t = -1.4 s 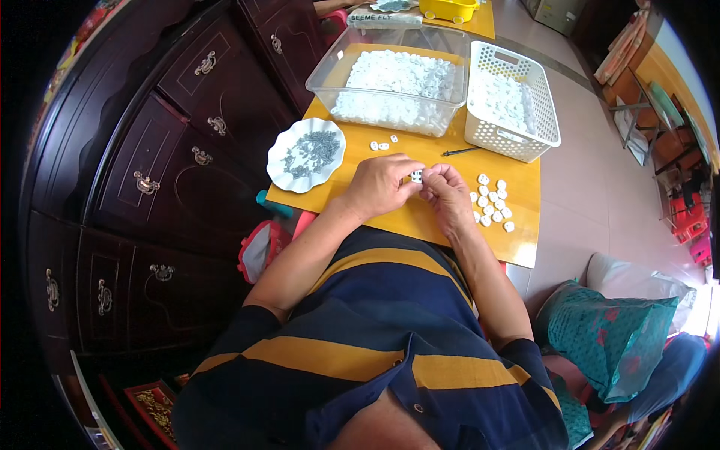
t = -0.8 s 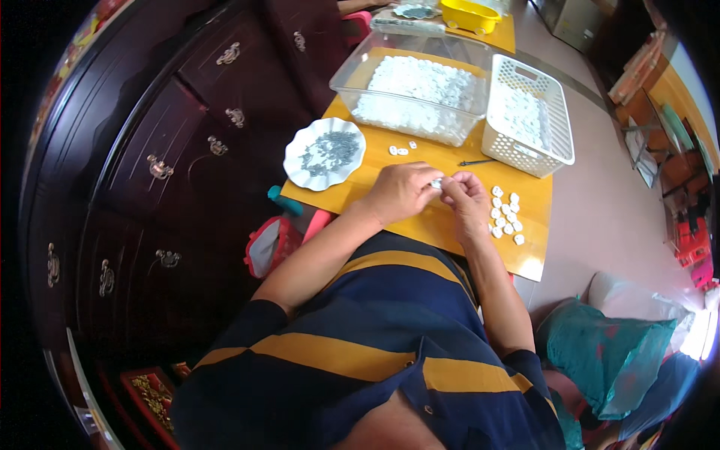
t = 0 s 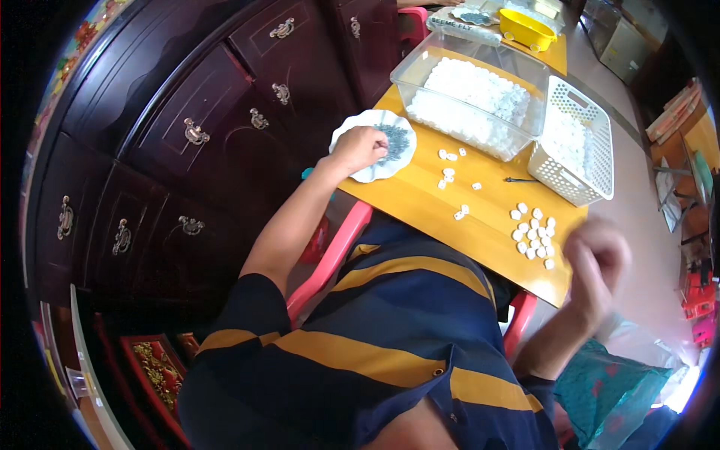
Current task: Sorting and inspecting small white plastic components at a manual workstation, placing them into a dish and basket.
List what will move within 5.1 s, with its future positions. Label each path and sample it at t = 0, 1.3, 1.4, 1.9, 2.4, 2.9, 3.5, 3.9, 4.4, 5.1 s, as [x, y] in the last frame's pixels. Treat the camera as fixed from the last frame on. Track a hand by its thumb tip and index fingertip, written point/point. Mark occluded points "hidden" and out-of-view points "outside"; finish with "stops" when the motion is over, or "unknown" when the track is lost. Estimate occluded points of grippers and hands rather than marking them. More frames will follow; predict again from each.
small white plastic insert: [477, 186] [477, 186] [477, 186] [477, 186] [477, 186] [477, 186] [483, 187] [488, 187] [494, 188] [487, 190]
left hand: [388, 151]/[387, 144] [408, 143]/[403, 143] [426, 152]/[421, 152] [465, 190]/[458, 186] [462, 186]/[456, 184] [452, 165]/[450, 165] [453, 161]/[453, 162] [467, 170]/[467, 171] [487, 185]/[488, 185] [484, 183]/[485, 183]

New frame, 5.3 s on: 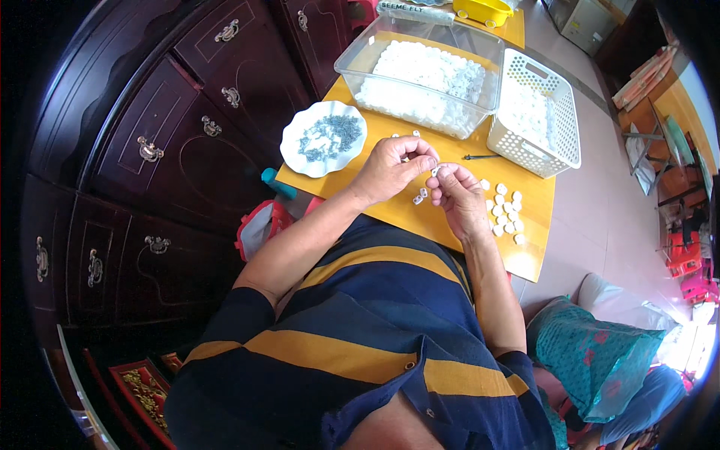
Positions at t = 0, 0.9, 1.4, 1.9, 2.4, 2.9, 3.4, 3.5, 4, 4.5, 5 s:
white oval plastic shell: [404, 156] [404, 156] [404, 156] [404, 156] [404, 156] [404, 156] [404, 156] [404, 156] [404, 156] [409, 150] [414, 143]
left hand: [433, 162]/[433, 162] [432, 161]/[431, 164] [432, 163]/[432, 165] [430, 160]/[434, 157] [431, 172]/[428, 167] [430, 174]/[432, 174] [393, 156]/[394, 149] [390, 157]/[389, 151] [401, 155]/[398, 151] [402, 157]/[395, 154] [415, 146]/[414, 143]

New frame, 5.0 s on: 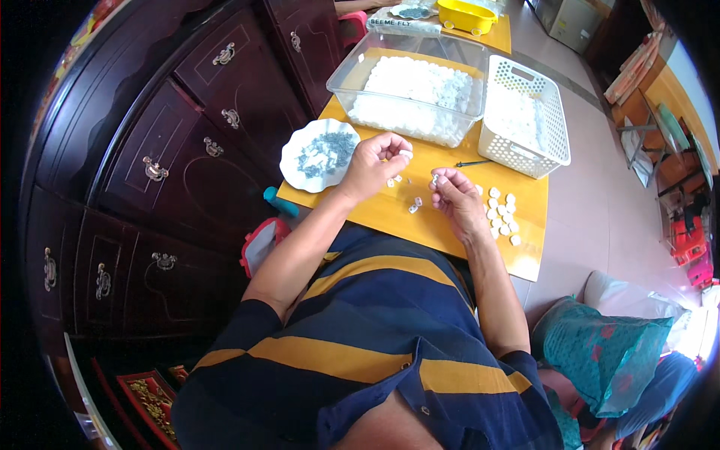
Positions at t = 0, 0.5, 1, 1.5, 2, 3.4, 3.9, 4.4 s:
small white plastic insert: [434, 179] [431, 180] [433, 179] [432, 180] [429, 182] [431, 185] [432, 184] [474, 194]
white oval plastic shell: [406, 154] [398, 145] [417, 162] [424, 170] [426, 176] [430, 183] [431, 183] [474, 194]
left hand: [408, 158]/[406, 154] [398, 148]/[406, 139] [412, 164]/[420, 153] [422, 173]/[425, 165] [420, 175]/[425, 169] [429, 190]/[428, 177] [429, 188]/[427, 179] [404, 183]/[406, 179]
right hand: [441, 177]/[435, 174] [436, 178]/[434, 175] [436, 177]/[435, 174] [435, 179]/[432, 175] [432, 181]/[431, 178] [436, 180]/[430, 186] [436, 180]/[432, 187] [496, 184]/[498, 188]

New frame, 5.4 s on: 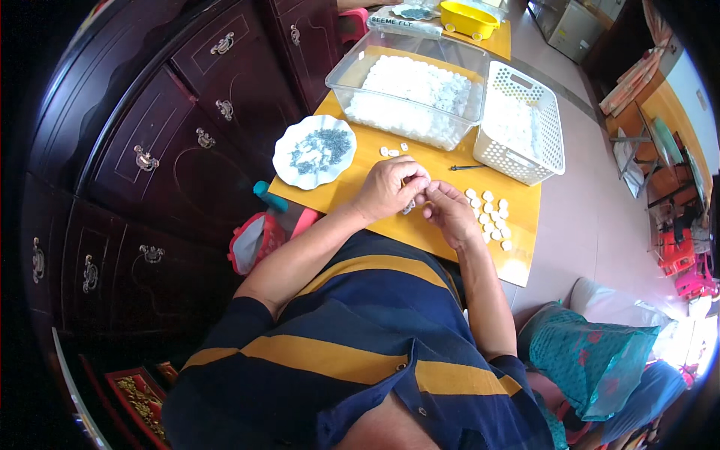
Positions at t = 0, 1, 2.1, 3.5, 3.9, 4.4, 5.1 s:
small white plastic insert: [412, 205] [412, 205] hidden hidden hidden [429, 191] [429, 189]
left hand: [425, 180]/[422, 181] [418, 181]/[415, 188] [384, 152]/[380, 157] [416, 184]/[413, 188] [424, 192]/[422, 195] [426, 190]/[422, 193] [418, 181]/[415, 182]
right hand: [429, 186]/[421, 194] [428, 182]/[425, 186] [420, 197]/[423, 192] [438, 182]/[437, 187] [434, 186]/[431, 186] [431, 191]/[428, 188] [435, 189]/[433, 180]

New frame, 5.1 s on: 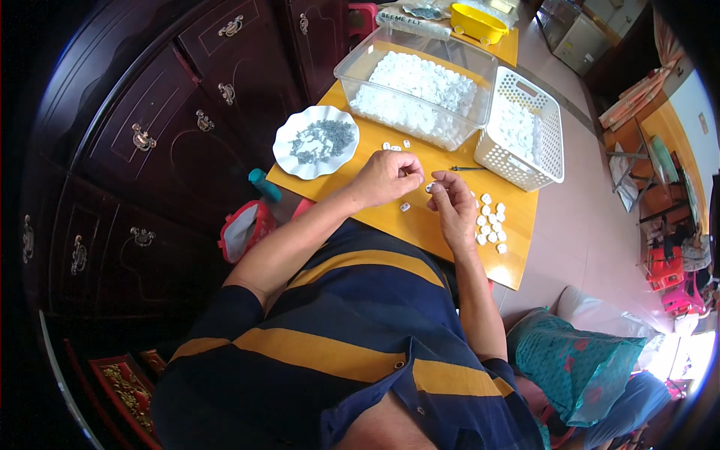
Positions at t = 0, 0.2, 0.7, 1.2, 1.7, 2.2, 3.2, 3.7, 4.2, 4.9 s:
white oval plastic shell: [386, 145] [386, 145] [386, 145] [386, 145] hidden hidden [397, 149] [415, 170] stops
left hand: [420, 179]/[416, 180] [421, 180]/[418, 182] [420, 185]/[418, 185] [419, 189]/[415, 188] [388, 160]/[392, 154] [383, 147]/[381, 139] [395, 149]/[398, 145] [414, 167]/[419, 163] [414, 171]/[423, 168] [415, 172]/[416, 164]
right hand: [435, 188]/[433, 179] [432, 187]/[435, 180] [435, 189]/[439, 188] [429, 195]/[435, 195] [428, 189]/[434, 189] [435, 185]/[439, 184] unknown

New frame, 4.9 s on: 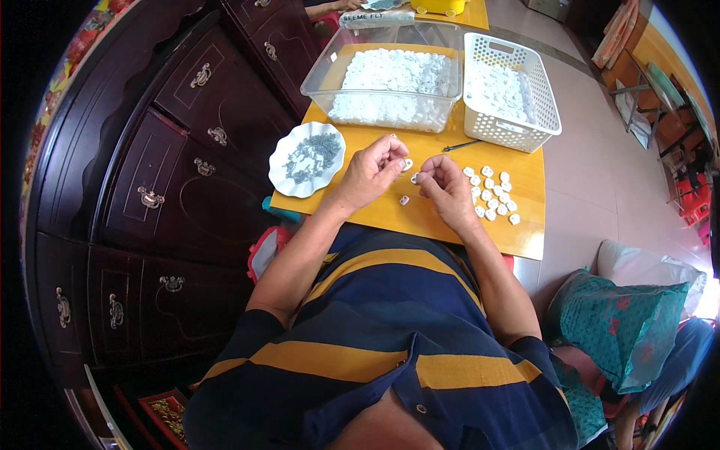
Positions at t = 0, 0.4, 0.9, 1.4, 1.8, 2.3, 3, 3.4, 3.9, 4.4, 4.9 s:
left hand: [404, 163]/[404, 156] [405, 166]/[408, 159] [406, 166]/[409, 161] [406, 166]/[410, 162] [407, 167]/[411, 163] [407, 168]/[411, 165] [419, 185]/[420, 167] [417, 181]/[419, 165] [416, 183]/[420, 165] [416, 180]/[416, 167] [417, 179]/[414, 171]

